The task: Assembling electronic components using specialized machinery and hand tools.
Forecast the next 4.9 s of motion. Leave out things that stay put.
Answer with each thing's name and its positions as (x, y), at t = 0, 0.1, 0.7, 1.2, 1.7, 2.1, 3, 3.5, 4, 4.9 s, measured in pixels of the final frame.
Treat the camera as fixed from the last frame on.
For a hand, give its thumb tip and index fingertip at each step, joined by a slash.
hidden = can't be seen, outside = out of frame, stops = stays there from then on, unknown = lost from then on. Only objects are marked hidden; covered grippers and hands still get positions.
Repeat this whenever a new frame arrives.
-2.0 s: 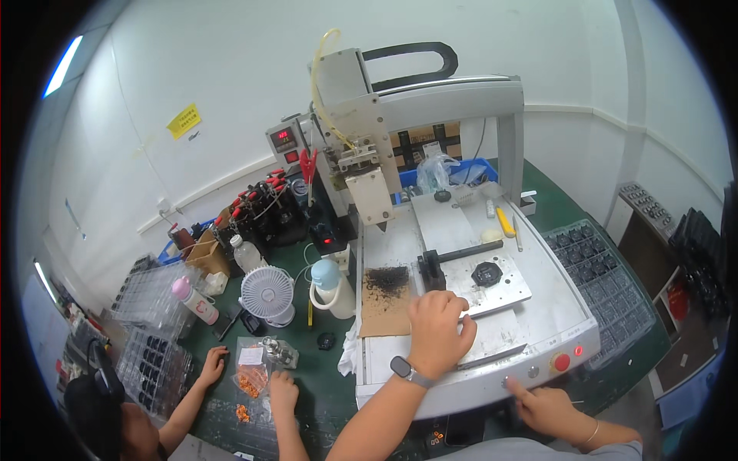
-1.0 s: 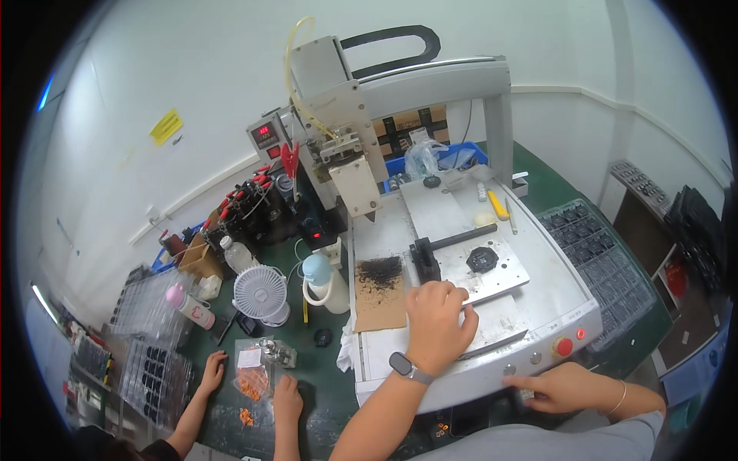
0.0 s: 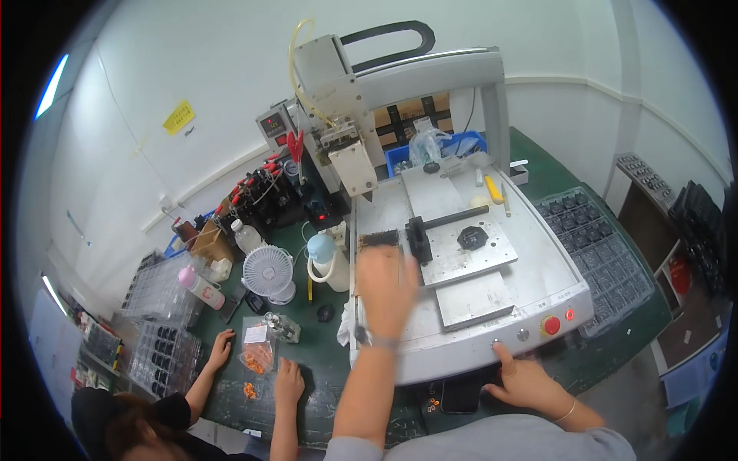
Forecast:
red-handled screwdriver: hidden hidden hidden (493, 375) (470, 354) (525, 190) hidden hidden (511, 189) (511, 189)
left hand: (416, 275)/(400, 269) (472, 341)/(460, 340) (502, 379)/(501, 368) (493, 380)/(490, 373) (450, 379)/(441, 353) (512, 213)/(519, 200) (505, 204)/(505, 202) (502, 199)/(500, 194) (559, 264)/(564, 246) (389, 264)/(357, 255)
right hand: (489, 391)/(499, 344) (490, 390)/(499, 343) (498, 382)/(493, 341) (493, 385)/(492, 343) (483, 391)/(486, 348) (480, 386)/(471, 355) (482, 384)/(469, 356) (488, 389)/(475, 355) (490, 388)/(479, 356) (489, 384)/(506, 341)

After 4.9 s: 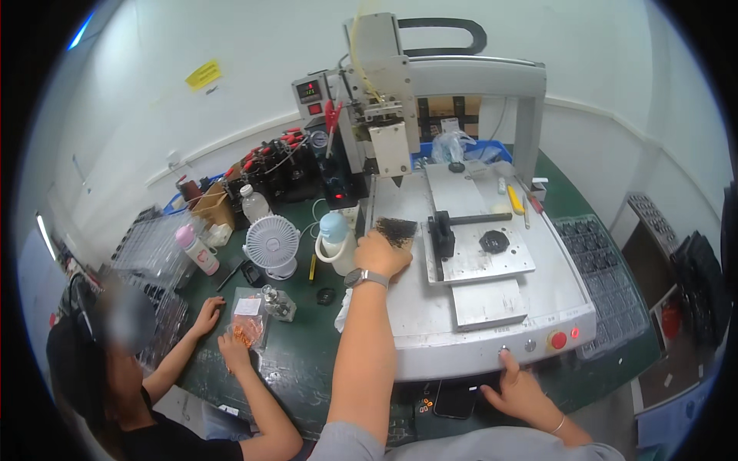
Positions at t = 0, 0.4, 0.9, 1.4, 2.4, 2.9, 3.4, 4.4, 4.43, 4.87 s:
cardboard piece with black residue: (394, 240) (393, 227) (398, 227) (397, 215) (382, 216) (388, 219) (394, 219) (394, 221) (392, 222) (402, 236)
round black plastic part: (494, 241) (494, 241) (496, 241) (486, 208) hidden hidden hidden hidden hidden hidden
left hand: (407, 255)/(374, 240) (407, 244)/(376, 235) (411, 247)/(378, 231) (413, 231)/(378, 227) (401, 229)/(368, 228) (405, 233)/(369, 227) (404, 235)/(371, 229) (406, 235)/(372, 229) (404, 237)/(370, 231) (415, 246)/(386, 238)
right hand: (486, 391)/(510, 351) (523, 346)/(523, 329) (491, 246)/(497, 231) (494, 215)/(485, 215) (452, 233)/(436, 219) (449, 224)/(448, 191) (498, 393)/(499, 356) (475, 389)/(499, 351) (476, 389)/(499, 352) (469, 386)/(502, 347)

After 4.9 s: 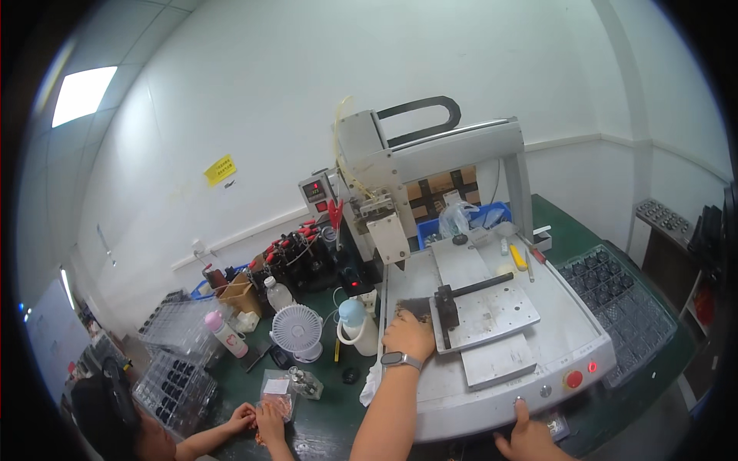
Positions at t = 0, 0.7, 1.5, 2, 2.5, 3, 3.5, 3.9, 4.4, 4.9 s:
cardboard piece with black residue: (414, 312) (415, 311) (417, 299) (416, 298) (417, 298) (417, 299) (392, 287) (394, 289) (402, 317) (406, 318)
left hand: (428, 319)/(401, 316) (429, 321)/(405, 319) (435, 315)/(404, 313) (435, 315)/(406, 316) (436, 315)/(406, 315) (436, 315)/(407, 315) (405, 298)/(388, 317) (401, 302)/(390, 321) (410, 325)/(383, 328) (418, 328)/(391, 324)
right hand: (496, 439)/(523, 397) (497, 436)/(524, 395) (499, 439)/(529, 401) (499, 439)/(529, 401) (499, 438)/(528, 401) (502, 435)/(524, 398) (591, 396)/(595, 360) (593, 399)/(597, 368) (607, 320)/(606, 312) (575, 308)/(580, 308)

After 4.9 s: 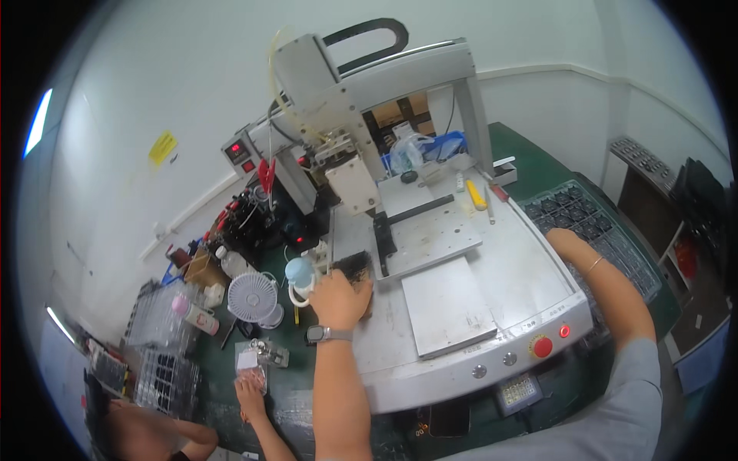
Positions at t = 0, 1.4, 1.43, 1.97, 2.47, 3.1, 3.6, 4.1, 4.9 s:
cardboard piece with black residue: (354, 273) (354, 270) (351, 271) (352, 268) (353, 266) (363, 254) (365, 254) (365, 254) (333, 250)
left hand: (367, 283)/(339, 282) (370, 285)/(348, 283) (368, 286)/(346, 284) (374, 285)/(346, 281) (373, 286)/(329, 268) (381, 269)/(361, 282) (385, 270)/(367, 277) (385, 270)/(367, 274) (352, 264)/(333, 275)
right hand: (547, 248)/(552, 248) (567, 226)/(568, 210) (567, 239)/(567, 223) (491, 398)/(487, 369) (480, 395)/(487, 370) unknown

